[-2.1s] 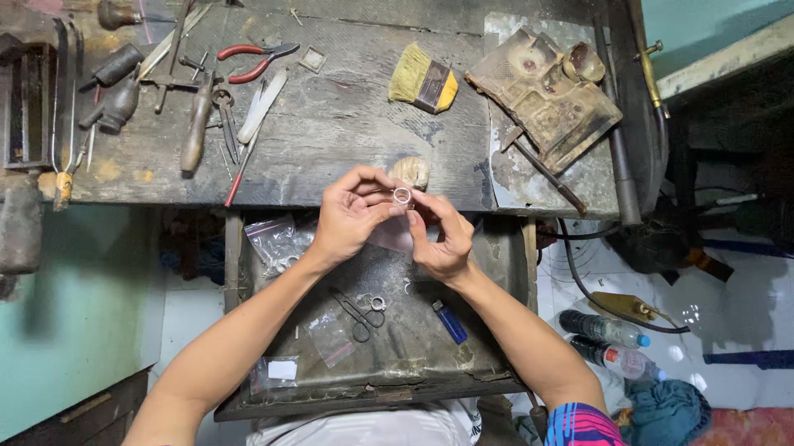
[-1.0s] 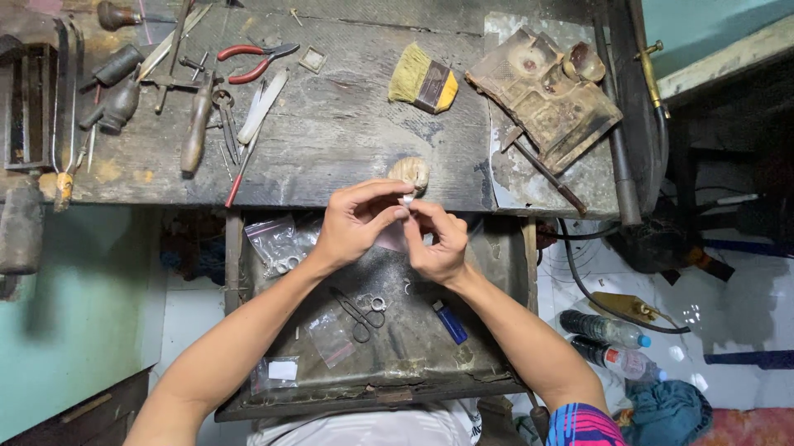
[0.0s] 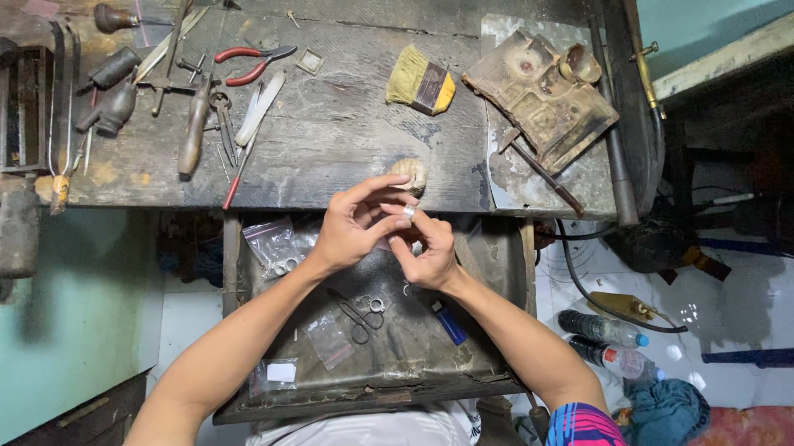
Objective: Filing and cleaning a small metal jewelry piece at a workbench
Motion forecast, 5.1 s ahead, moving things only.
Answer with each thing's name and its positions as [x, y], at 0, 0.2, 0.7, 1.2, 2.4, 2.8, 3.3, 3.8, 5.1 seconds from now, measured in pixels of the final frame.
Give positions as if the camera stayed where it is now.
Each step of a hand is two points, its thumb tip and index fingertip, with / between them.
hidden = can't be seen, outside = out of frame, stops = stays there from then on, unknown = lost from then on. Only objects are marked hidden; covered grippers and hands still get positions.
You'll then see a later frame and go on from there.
small silver ring: [408, 212] [409, 213] [408, 214] [406, 210] [401, 202] [400, 204] [400, 204] [396, 199] [407, 204]
left hand: [410, 221]/[408, 179] [411, 223]/[408, 177] [413, 227]/[406, 174] [408, 224]/[402, 175] [402, 212]/[396, 171] [403, 213]/[396, 169] [395, 206]/[395, 170] [399, 211]/[392, 167] [407, 212]/[408, 196]
right hand: [392, 229]/[385, 206] [394, 233]/[388, 208] [398, 229]/[390, 206] [395, 228]/[391, 207] [399, 227]/[403, 209] [396, 230]/[403, 209] [394, 228]/[400, 211] [397, 230]/[401, 206] [412, 211]/[410, 208]

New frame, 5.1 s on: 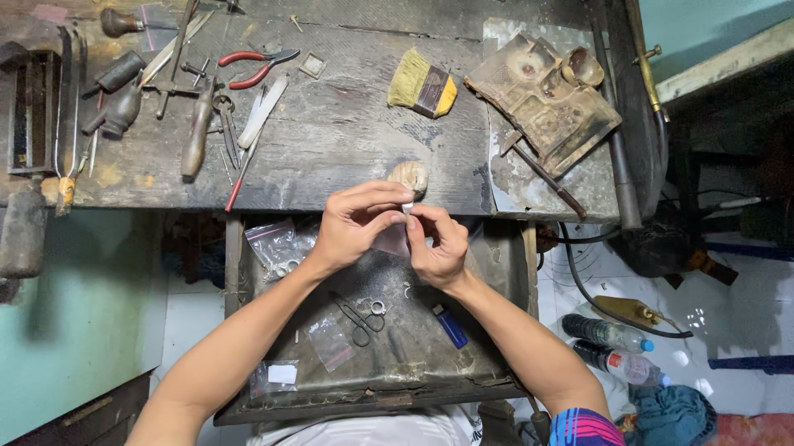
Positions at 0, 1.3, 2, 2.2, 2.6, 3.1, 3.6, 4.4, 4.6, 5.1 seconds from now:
left hand: [407, 214]/[408, 199] [402, 214]/[400, 198] [405, 216]/[403, 184] [407, 222]/[402, 180] [407, 220]/[400, 174] [406, 216]/[397, 168] [394, 206]/[392, 170] [404, 216]/[398, 173] stops
right hand: [412, 213]/[410, 211] [413, 215]/[413, 202] [402, 218]/[399, 212] [396, 222]/[389, 210] [397, 221]/[388, 209] [399, 226]/[400, 213] stops

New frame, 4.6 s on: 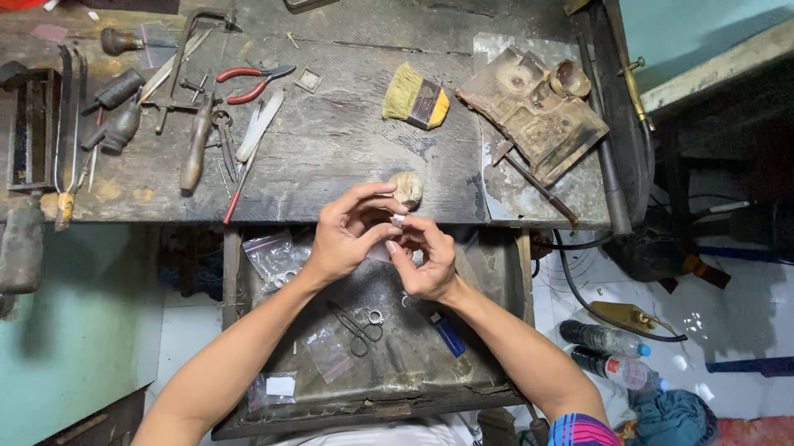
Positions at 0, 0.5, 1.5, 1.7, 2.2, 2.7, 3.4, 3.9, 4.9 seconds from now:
left hand: [400, 228]/[395, 187] [399, 226]/[393, 183] [392, 219]/[386, 183] [391, 218]/[390, 195] [394, 218]/[392, 196] [401, 223]/[403, 201] [402, 224]/[407, 212] [398, 226]/[394, 199] [402, 227]/[400, 207]
right hand: [390, 242]/[396, 225] [393, 240]/[398, 223] [408, 227]/[412, 209] [411, 225]/[413, 213] [409, 222]/[409, 213] [409, 224]/[410, 220] [406, 224]/[414, 219] [409, 225]/[417, 219] [406, 225]/[406, 219]

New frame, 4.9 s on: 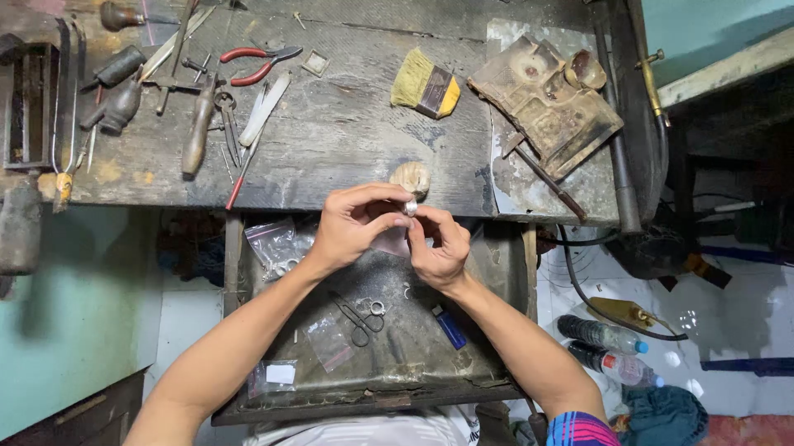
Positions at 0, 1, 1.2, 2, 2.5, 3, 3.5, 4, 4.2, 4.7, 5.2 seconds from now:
left hand: [411, 218]/[409, 197] [411, 217]/[410, 201] [410, 222]/[409, 200] [404, 208]/[415, 193] [408, 212]/[413, 198] [411, 217]/[411, 201] [406, 209]/[410, 197] [406, 210]/[408, 194] [404, 212]/[407, 196] [410, 214]/[409, 195] [406, 213]/[401, 183]
right hand: [414, 216]/[414, 211] [413, 216]/[424, 200] [411, 215]/[421, 200] [413, 215]/[419, 198] [420, 215]/[427, 198] [415, 217]/[421, 204] [414, 215]/[422, 196] [419, 214]/[421, 197] [418, 213]/[422, 198] [415, 211]/[419, 196] [415, 215]/[416, 199]

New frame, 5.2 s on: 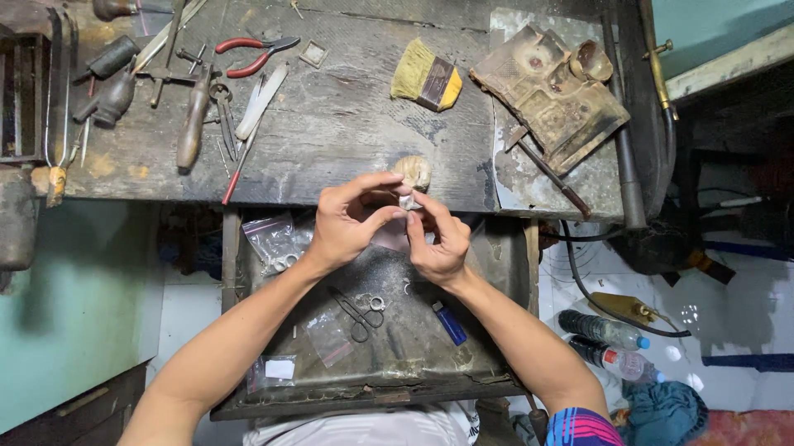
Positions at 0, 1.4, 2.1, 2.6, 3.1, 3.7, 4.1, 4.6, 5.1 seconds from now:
small silver ring: [407, 202] [408, 202] [407, 200] [402, 199] [395, 191] [392, 193] [393, 198] [395, 197] [401, 200]
yellow bristle brush: [426, 77] [426, 77] [426, 77] [426, 77] [426, 77] [417, 69] [452, 78] [438, 92] [429, 55]
small metal hammer: [545, 170] [545, 170] [545, 170] [545, 170] [545, 170] [545, 170] [545, 170] [545, 170] [532, 153]
left hand: [406, 209]/[400, 177] [403, 208]/[403, 178] [403, 208]/[403, 178] [406, 208]/[397, 184] [400, 199]/[400, 195] [395, 204]/[391, 198] [398, 207]/[390, 205] [399, 205]/[395, 207] [405, 207]/[401, 208]
right hand: [415, 210]/[416, 194] [415, 207]/[416, 196] [417, 206]/[420, 196] [414, 206]/[414, 206] [458, 108]/[457, 96] [400, 92]/[412, 29] [450, 80]/[482, 43] [458, 98]/[480, 59] [523, 153]/[525, 133]

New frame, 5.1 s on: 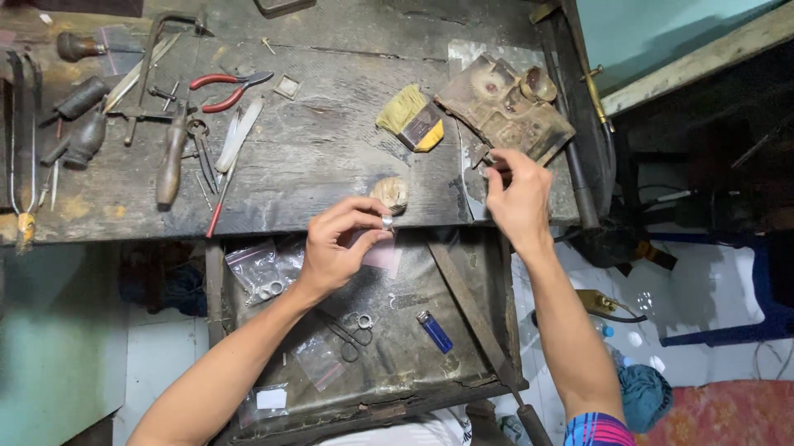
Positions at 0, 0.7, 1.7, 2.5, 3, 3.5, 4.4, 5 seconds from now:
small silver ring: [387, 222] [393, 233] [393, 240] [398, 218] [400, 205] [411, 197] stops
red-handled metal file: [225, 192] [225, 192] [225, 192] [255, 169] [461, 185] [432, 213] [421, 209] [419, 204]
left hand: [391, 227]/[387, 229] [394, 239]/[391, 241] [398, 247]/[391, 244] [388, 232]/[388, 232] [407, 212]/[405, 197] [418, 205]/[416, 190] [413, 203]/[409, 190] [412, 200]/[409, 190]
right hand: [489, 169]/[490, 152] [418, 150]/[419, 125] [315, 156]/[296, 148] [247, 210]/[259, 156] [465, 235]/[459, 217] [440, 249]/[440, 224] [432, 241]/[426, 219] [430, 235]/[425, 214]

